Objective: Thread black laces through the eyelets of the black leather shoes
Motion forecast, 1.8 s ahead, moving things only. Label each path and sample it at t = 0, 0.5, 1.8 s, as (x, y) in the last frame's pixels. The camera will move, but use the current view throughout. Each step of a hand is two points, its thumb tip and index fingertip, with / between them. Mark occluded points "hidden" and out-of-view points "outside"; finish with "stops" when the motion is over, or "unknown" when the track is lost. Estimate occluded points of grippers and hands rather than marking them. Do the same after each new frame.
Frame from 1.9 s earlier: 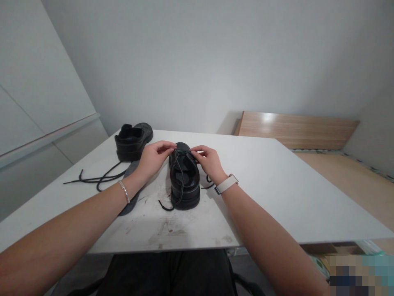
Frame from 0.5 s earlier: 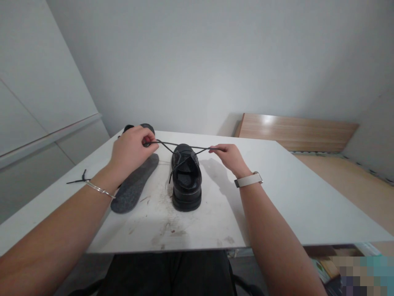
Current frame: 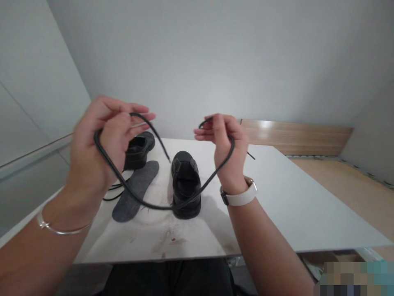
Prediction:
black shoelace: (165, 208) (140, 220) (145, 239)
left hand: (136, 116)/(134, 118) (150, 144)/(150, 151) (168, 198)/(172, 175)
right hand: (217, 112)/(205, 120) (151, 142)/(146, 146) (181, 177)/(182, 179)

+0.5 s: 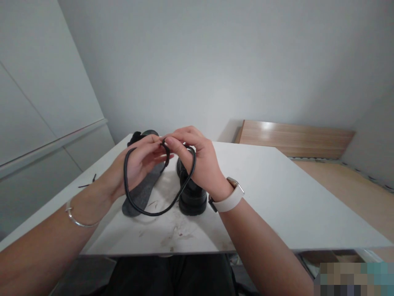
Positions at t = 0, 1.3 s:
black shoelace: (154, 214) (156, 233)
left hand: (161, 143)/(161, 149) (177, 195)/(180, 173)
right hand: (165, 140)/(160, 144) (187, 175)/(188, 177)

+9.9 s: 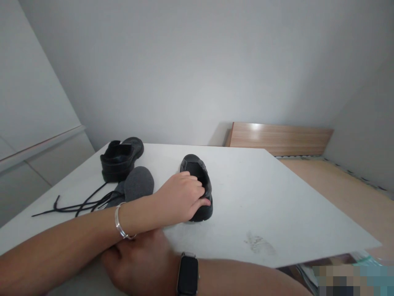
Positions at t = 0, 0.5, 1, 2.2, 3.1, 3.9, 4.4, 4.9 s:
black leather shoe: (198, 186) (197, 189) (197, 195) (187, 186) (193, 201) (201, 185) (209, 213) (214, 219)
gray felt insole: (139, 187) hidden hidden (167, 213) (210, 206) (178, 220) (248, 191) (240, 205)
left hand: (209, 203)/(194, 204) (211, 216)/(196, 209) (213, 204)/(200, 197) (179, 204)/(182, 207) (193, 181)/(196, 177) (195, 169)/(195, 170) (201, 169)/(208, 166) (195, 184)/(212, 178)

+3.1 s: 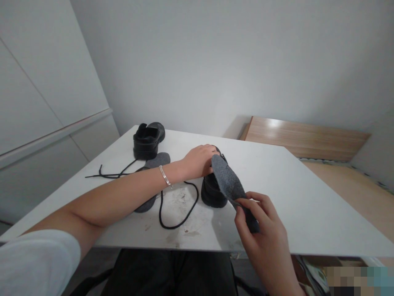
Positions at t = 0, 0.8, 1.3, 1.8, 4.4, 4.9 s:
black leather shoe: (213, 184) (220, 172) (229, 196) (232, 202) (229, 202) (219, 195)
gray felt insole: (233, 189) (206, 195) (274, 180) (262, 192) hidden hidden
left hand: (214, 167)/(217, 164) (217, 157)/(215, 158) (225, 157)/(231, 155) (218, 170)/(233, 167) (214, 167)/(232, 167) (205, 161)/(223, 161)
right hand: (239, 208)/(234, 205) (222, 219)/(213, 211) (287, 202)/(281, 196) (281, 199)/(276, 207) (229, 194)/(214, 191) (212, 191)/(207, 184)

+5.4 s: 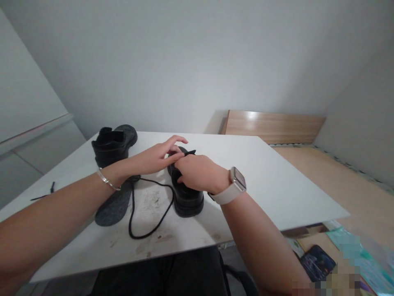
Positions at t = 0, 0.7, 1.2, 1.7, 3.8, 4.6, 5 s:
black shoelace: (144, 236) (147, 235) (152, 231) (171, 140) (169, 159) stops
left hand: (183, 155)/(189, 148) (155, 193)/(164, 187) (157, 172)/(159, 171) unknown
right hand: (180, 174)/(179, 173) (186, 155)/(182, 158) (181, 155)/(177, 155) (199, 126)/(193, 128) (230, 139)/(227, 140) (200, 152)/(198, 153) (194, 155)/(193, 154)

